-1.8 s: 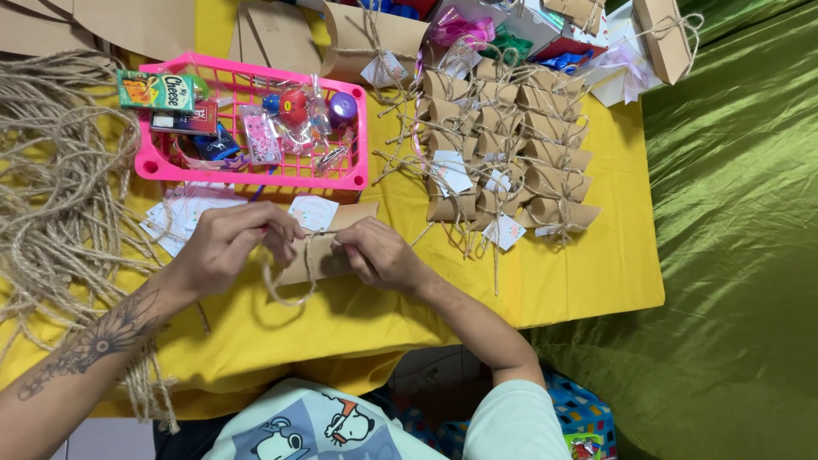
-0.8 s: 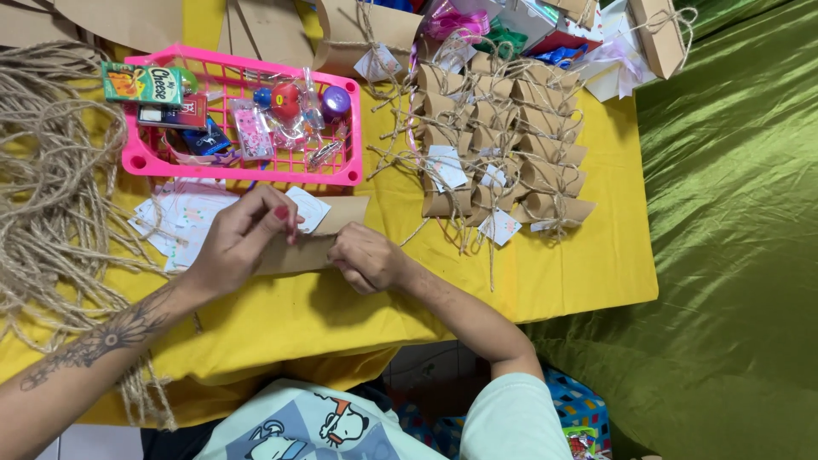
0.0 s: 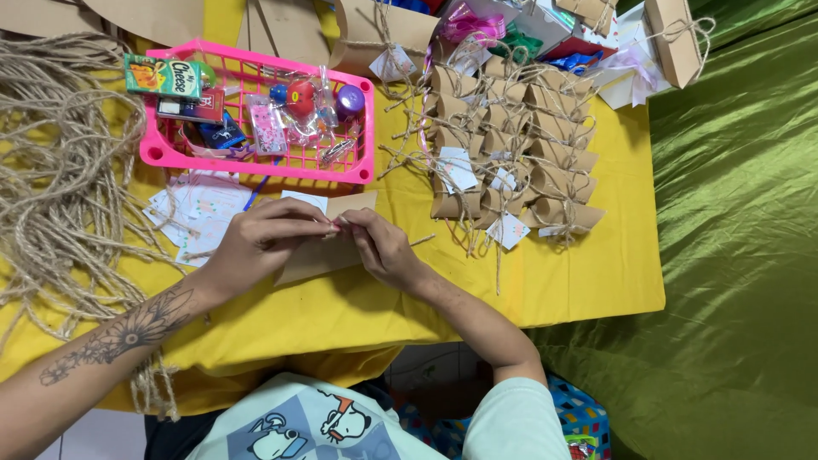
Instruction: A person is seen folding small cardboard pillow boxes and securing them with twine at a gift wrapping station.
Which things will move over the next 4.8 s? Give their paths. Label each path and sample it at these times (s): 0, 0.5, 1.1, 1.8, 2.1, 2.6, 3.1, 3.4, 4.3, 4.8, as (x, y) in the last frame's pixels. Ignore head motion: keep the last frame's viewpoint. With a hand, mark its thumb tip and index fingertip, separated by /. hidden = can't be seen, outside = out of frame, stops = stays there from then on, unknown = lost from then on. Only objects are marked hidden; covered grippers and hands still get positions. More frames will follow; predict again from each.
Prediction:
kraft pillow box tied with twine: (320, 240) (321, 237) (319, 240) (319, 238) (318, 240) (322, 240) (319, 241) (321, 242) (329, 239) (339, 239)
white gift tag: (305, 203) (318, 206) (310, 209) (304, 211) (303, 210) (311, 205) (312, 202) (312, 202) (318, 212) (321, 217)
left hand: (312, 227)/(331, 233) (300, 226)/(326, 227) (316, 235)/(324, 228) (320, 248)/(325, 237) (316, 240)/(306, 235) (325, 236)/(326, 229) (319, 232)/(316, 226) (317, 231)/(320, 223) (301, 240)/(316, 229) (301, 274)/(316, 262)
right hand: (356, 227)/(340, 220) (361, 228)/(339, 223) (358, 230)/(337, 230) (341, 239)/(339, 238) (337, 238)/(330, 229) (345, 230)/(339, 229) (344, 235)/(337, 234) (333, 242)/(336, 235) (373, 197)/(380, 202) (384, 178)/(391, 185)

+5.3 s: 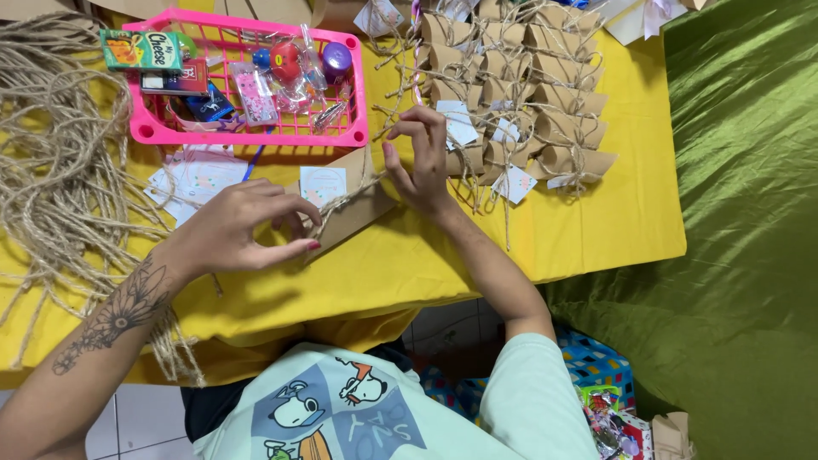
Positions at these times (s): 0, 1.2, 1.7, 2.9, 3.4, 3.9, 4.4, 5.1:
kraft pillow box tied with twine: (339, 204) (324, 207) (324, 206) (332, 202) (339, 199) (327, 203) (337, 157) outside
piece of jute twine: (340, 202) (318, 197) (318, 192) (334, 186) (343, 188) (333, 202) (342, 169) (379, 8)
white gift tag: (322, 185) (321, 175) (322, 172) (323, 169) (329, 172) (326, 188) (329, 151) (374, 25)
left hand: (311, 245)/(316, 225) (285, 177)/(285, 166) (255, 158)/(257, 149) (278, 193)/(288, 170) (273, 194)/(290, 147) (324, 260)/(322, 141) (321, 229)/(303, 158) (248, 159)/(283, 126)
right hand: (389, 141)/(391, 137) (338, 197)/(337, 188) (338, 199)/(340, 187) (397, 183)/(404, 181) (381, 155)/(391, 162) (357, 180)/(370, 160) (359, 170)/(389, 121) (395, 17)/outside

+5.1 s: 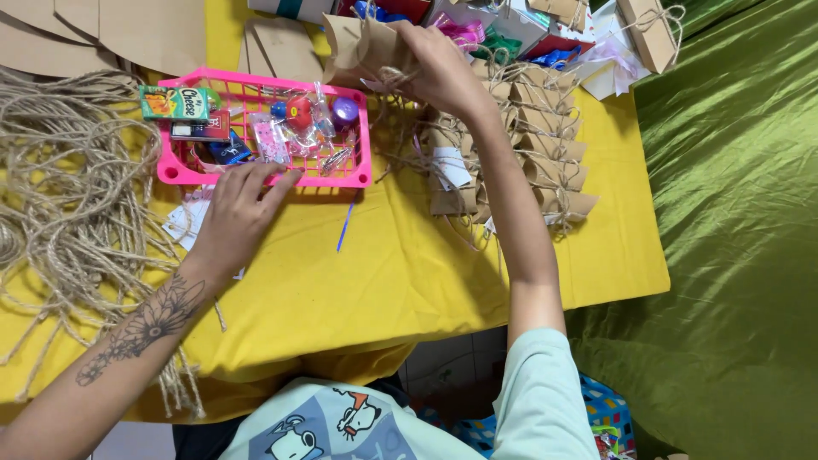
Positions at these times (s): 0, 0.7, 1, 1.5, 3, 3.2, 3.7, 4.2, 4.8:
piece of jute twine: (383, 74) (370, 47) (368, 37) (366, 30) stops
open kraft pillow box: (153, 31) (153, 31) (153, 31) (153, 31) (247, 223) (256, 243) (267, 242) (313, 247) (219, 188)
pink plastic basket: (265, 132) (268, 146) (268, 147) (269, 152) (265, 144) stops
left hand: (259, 200)/(293, 171) (291, 207)/(299, 187) (298, 209)/(303, 192) (304, 216)/(308, 196) (287, 257)/(292, 221) (281, 242)/(288, 214) (271, 201)/(283, 184) (275, 203)/(333, 212) (213, 231)/(221, 149)
right hand: (396, 80)/(394, 38) (403, 53)/(357, 41) (404, 68)/(379, 43) (223, 43)/outside (339, 221)/(340, 198) (337, 230)/(335, 193) (333, 231)/(339, 206) (354, 197)/(353, 189) (345, 235)/(339, 212)

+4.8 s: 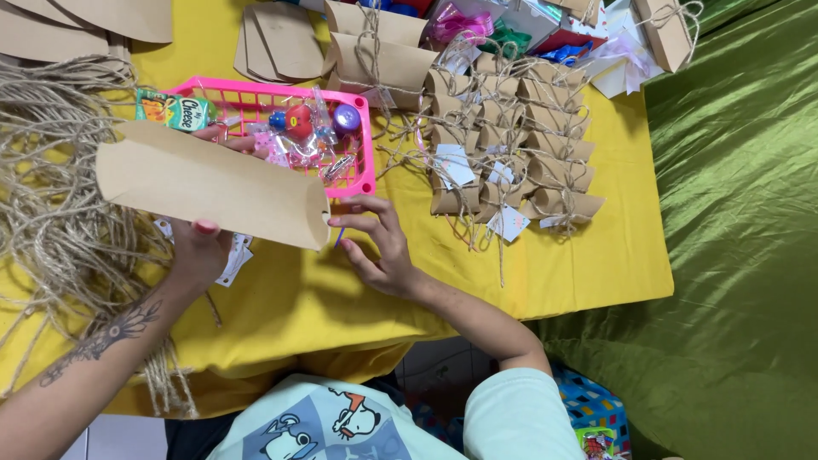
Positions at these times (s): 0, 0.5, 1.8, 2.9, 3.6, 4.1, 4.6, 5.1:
open kraft pillow box: (213, 185) (243, 240) (251, 204) (321, 259) (317, 266) (300, 272) (291, 250) (292, 293)
left hand: (207, 229)/(217, 143) (253, 276)/(226, 192) (232, 248)/(295, 198) (322, 306)/(325, 200) (329, 289)/(345, 216) (294, 256)/(334, 280) (280, 235)/(308, 230) (311, 254)/(301, 194)
right hand: (343, 237)/(337, 213) (330, 235)/(325, 203) (337, 237)/(293, 292) (319, 304)/(367, 214) (321, 293)/(342, 221) (339, 264)/(358, 183) (342, 231)/(349, 201) (319, 255)/(321, 247)

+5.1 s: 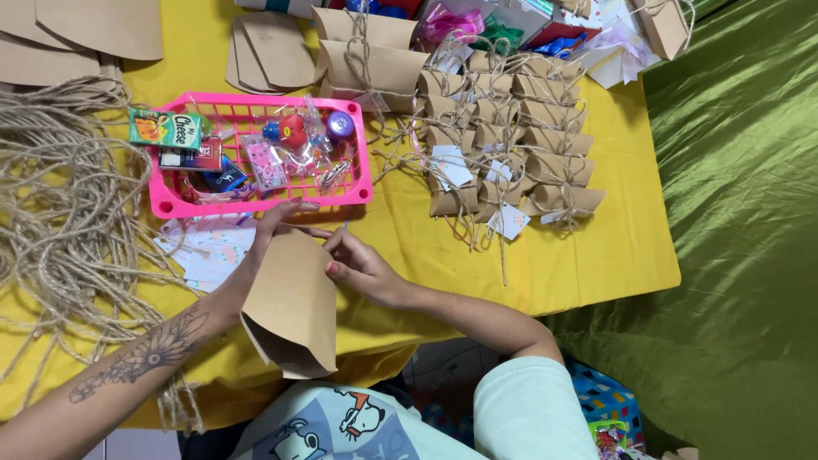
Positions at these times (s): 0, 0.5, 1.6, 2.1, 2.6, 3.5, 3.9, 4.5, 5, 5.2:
open kraft pillow box: (291, 304) (327, 225) (342, 253) (344, 233) (339, 249) (341, 239) (340, 245) (348, 252) stops
small purple-capped bottle: (339, 126) (339, 126) (339, 126) (339, 126) (333, 123) (387, 164) (347, 177) (338, 146) (341, 154) (341, 154)
left hand: (309, 263)/(296, 204) (324, 288)/(314, 195) (316, 308)/(339, 226) (329, 299)/(330, 212) (330, 299)/(329, 213) (329, 296)/(329, 215) (326, 297)/(330, 214) (327, 300)/(334, 215) stops
right hand: (317, 265)/(319, 256) (324, 271)/(340, 271) (344, 210)/(344, 212) (343, 209)/(354, 174) (342, 167)/(326, 135) (381, 184)/(380, 191) (350, 198)/(375, 179) (323, 184)/(319, 144) (319, 202)/(313, 177) (319, 204)/(308, 175)

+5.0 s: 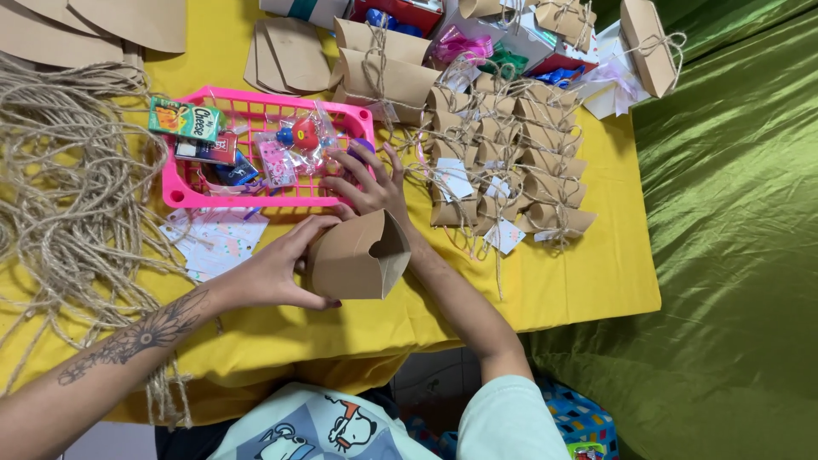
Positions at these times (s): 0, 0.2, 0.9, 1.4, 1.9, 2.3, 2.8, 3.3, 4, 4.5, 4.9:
open kraft pillow box: (358, 256) (357, 254) (359, 257) (359, 259) (358, 259) (354, 245) (358, 236) (356, 235) (359, 245) (344, 228) (336, 240)
clear packet with bead bracelet: (316, 158) (317, 157) (392, 127) (386, 154) (399, 134) (384, 142) (436, 198) (415, 193) hidden hidden hidden
left hand: (334, 306)/(346, 225) (334, 306)/(345, 223) (331, 307)/(347, 225) (331, 308)/(346, 227) (330, 307)/(346, 226) (331, 300)/(336, 215) (338, 292)/(331, 207) (341, 292)/(332, 207) (339, 305)/(337, 214) (333, 286)/(314, 193) (334, 291)/(323, 204)
right hand: (330, 206)/(324, 182) (330, 208)/(319, 179) (417, 174)/(410, 155) (415, 167)/(420, 160) (397, 160)/(411, 148) (391, 165)/(390, 150) (477, 177)/(441, 168) (445, 191)/(417, 159) (437, 194)/(402, 165) (339, 294)/(391, 210) (332, 271)/(343, 241)

